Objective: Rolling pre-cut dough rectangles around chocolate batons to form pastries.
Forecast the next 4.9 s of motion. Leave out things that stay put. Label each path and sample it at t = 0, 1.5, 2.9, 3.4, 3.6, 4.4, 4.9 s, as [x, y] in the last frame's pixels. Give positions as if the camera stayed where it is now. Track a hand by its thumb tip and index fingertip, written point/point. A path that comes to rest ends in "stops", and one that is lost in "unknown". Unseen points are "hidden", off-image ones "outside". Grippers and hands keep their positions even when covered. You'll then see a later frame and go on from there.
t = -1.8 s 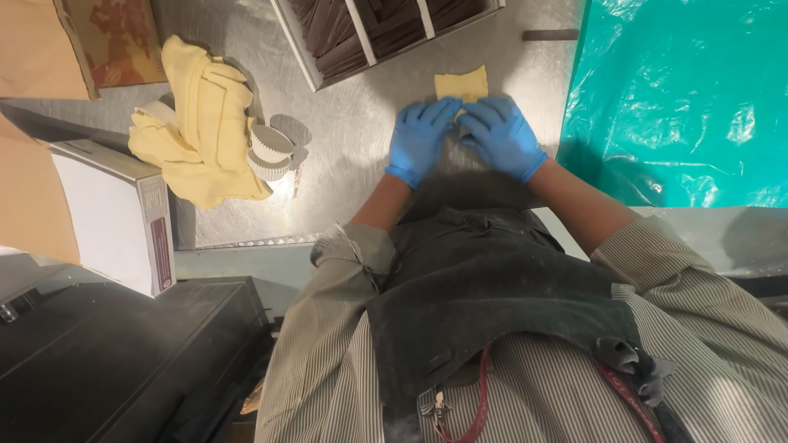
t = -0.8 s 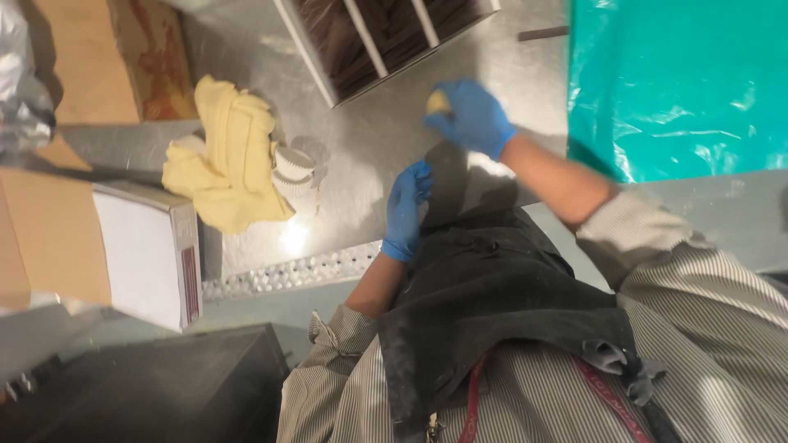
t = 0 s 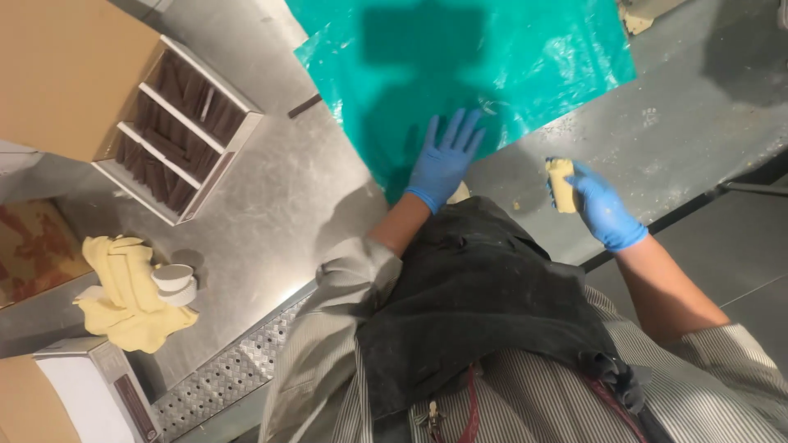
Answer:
dark chocolate baton: [304, 107] [304, 107] [310, 183] [310, 178] [308, 180] [308, 195] [263, 273]
left hand: [472, 166]/[482, 135] [393, 226]/[383, 207] [190, 214]/[148, 229] [177, 225]/[147, 233] [179, 225]/[148, 226] [157, 371]/[153, 350] [287, 311]/[280, 298]
right hand: [562, 180]/[551, 166] [442, 185]/[432, 173] [381, 139]/[373, 137] [382, 138]/[372, 134] [381, 138]/[371, 134] [383, 147]/[383, 142] [298, 293]/[284, 271]

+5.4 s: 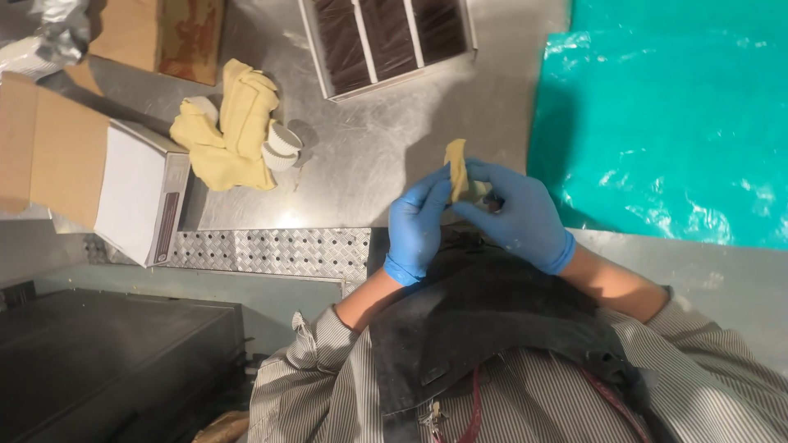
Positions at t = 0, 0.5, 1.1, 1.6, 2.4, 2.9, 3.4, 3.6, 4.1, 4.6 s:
dark chocolate baton: [492, 201] [518, 189] hidden hidden [454, 109] [469, 164] [437, 176] [437, 173] [449, 173] hidden
yellow dough rectangle: [458, 170] [474, 174] [457, 167] [448, 102] [442, 150] [437, 145] [435, 141] [435, 141] [441, 144] [443, 141]
yellow dough rectangle: hidden [461, 165] [349, 148] [316, 140] [324, 138] stops
left hand: [450, 182]/[456, 174] [452, 176]/[462, 170] [302, 140]/[306, 143] [343, 137]/[325, 128] [423, 120]/[410, 102] [450, 211]/[450, 163] [440, 188]/[437, 179] [437, 178]/[434, 177] [441, 185]/[438, 182] [458, 212]/[460, 182]
right hand: [456, 205]/[466, 168] [476, 197]/[486, 180] [485, 192]/[484, 184] [466, 123]/[474, 137] [450, 121]/[454, 98] [472, 187]/[474, 164] [450, 175]/[447, 177] [451, 173]/[453, 174] [462, 183]/[466, 176] [467, 174]/[469, 167]

